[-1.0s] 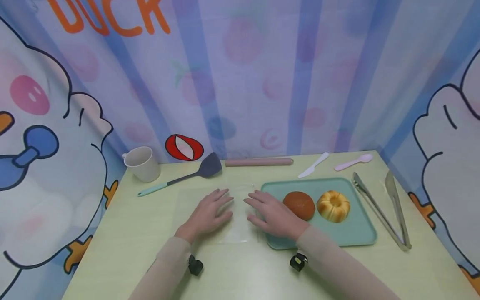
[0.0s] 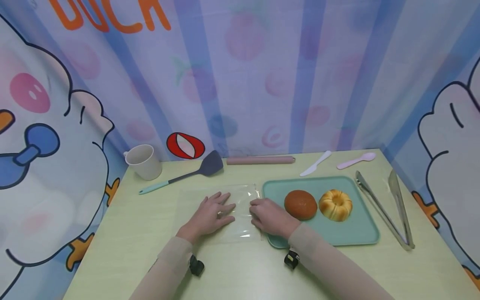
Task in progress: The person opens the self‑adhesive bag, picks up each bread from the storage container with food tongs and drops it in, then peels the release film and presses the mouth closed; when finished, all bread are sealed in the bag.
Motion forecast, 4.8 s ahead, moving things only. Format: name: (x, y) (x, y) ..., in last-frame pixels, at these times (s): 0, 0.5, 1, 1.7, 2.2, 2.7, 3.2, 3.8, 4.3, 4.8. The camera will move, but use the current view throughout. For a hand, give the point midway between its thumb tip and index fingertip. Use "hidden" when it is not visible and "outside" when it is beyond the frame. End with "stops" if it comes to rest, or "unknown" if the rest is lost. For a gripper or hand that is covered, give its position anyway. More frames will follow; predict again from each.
left hand: (235, 207) (232, 206) (229, 201) (224, 196) stops
right hand: (251, 213) (250, 212) (250, 211) (247, 215) (247, 208) (266, 195) (298, 192) (353, 186) (377, 197) (383, 207)

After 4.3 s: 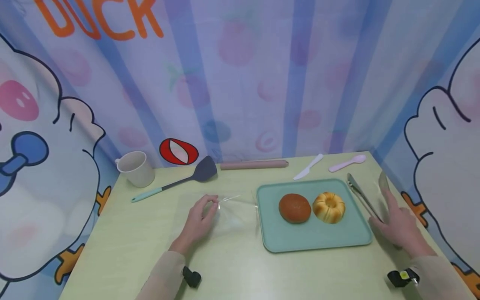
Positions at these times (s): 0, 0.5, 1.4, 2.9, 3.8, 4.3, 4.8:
metal food tongs: (379, 209) (382, 209) (374, 198) (359, 220) (358, 209) (334, 201) (306, 202)
yellow fluted bread: (329, 208) (329, 208) (329, 208) (329, 206) (325, 193) (300, 188) (274, 194)
right hand: (368, 198) (374, 207) (369, 195) (358, 215) (357, 206) (334, 198) (309, 198)

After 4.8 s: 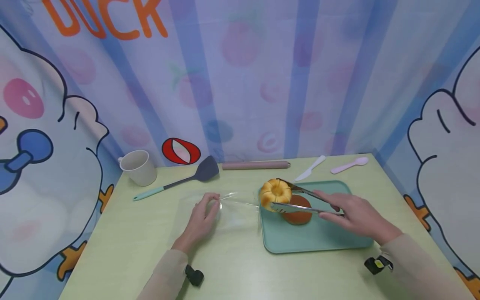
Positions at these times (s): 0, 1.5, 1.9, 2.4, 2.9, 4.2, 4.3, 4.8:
metal food tongs: (308, 203) (266, 207) (259, 208) (255, 207) (251, 209) (254, 210) (255, 211) (262, 211)
yellow fluted bread: (275, 195) (237, 209) (231, 210) (228, 209) (226, 212) stops
right hand: (310, 199) (266, 203) (259, 204) (254, 204) (252, 205) (247, 208) (249, 207) (257, 207)

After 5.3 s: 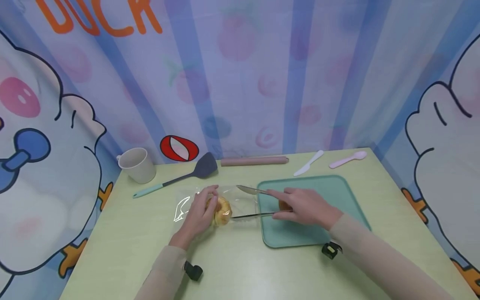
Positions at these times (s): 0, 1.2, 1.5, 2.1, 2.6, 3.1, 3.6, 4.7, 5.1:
metal food tongs: (270, 204) (318, 203) (323, 210) (324, 210) (324, 209) (311, 205) (296, 202) (281, 208) (281, 209)
round brown bun: (286, 206) (286, 206) (286, 206) (294, 204) (292, 205) (276, 201) (261, 197) (248, 211) (248, 211)
right hand: (266, 200) (315, 199) (322, 205) (322, 207) (322, 207) (311, 202) (295, 199) (280, 204) (280, 205)

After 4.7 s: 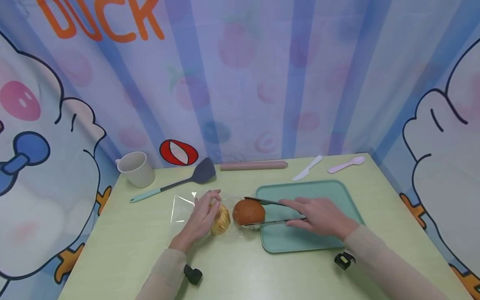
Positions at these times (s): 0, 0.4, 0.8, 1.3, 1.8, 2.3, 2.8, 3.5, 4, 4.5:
metal food tongs: (281, 212) (280, 213) (277, 212) (274, 213) (275, 213) (290, 203) (323, 193) (366, 193) (379, 204) (381, 208)
right hand: (279, 208) (279, 209) (276, 208) (271, 209) (273, 208) (290, 201) (319, 191) (359, 192) (370, 199) (372, 203)

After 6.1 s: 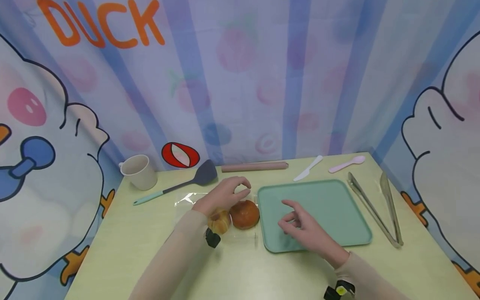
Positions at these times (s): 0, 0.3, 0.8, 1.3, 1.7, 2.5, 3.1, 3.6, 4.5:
clear plastic self-adhesive bag: (216, 219) (216, 219) (216, 217) (217, 216) (217, 217) (220, 221) (232, 223) (238, 217) (239, 213)
yellow fluted bread: (218, 222) (218, 222) (218, 222) (218, 222) (218, 222) (223, 222) (230, 226) (236, 221) (241, 210)
round brown bun: (245, 214) (245, 214) (245, 214) (245, 214) (245, 214) (245, 211) (246, 200) (244, 192) (247, 188)
left hand: (249, 186) (252, 187) (252, 192) (248, 193) (247, 191) (245, 186) (237, 177) (229, 174) (219, 182)
right hand: (277, 206) (261, 219) (252, 226) (249, 229) (246, 229) (248, 223) (256, 213) (263, 203) (269, 189)

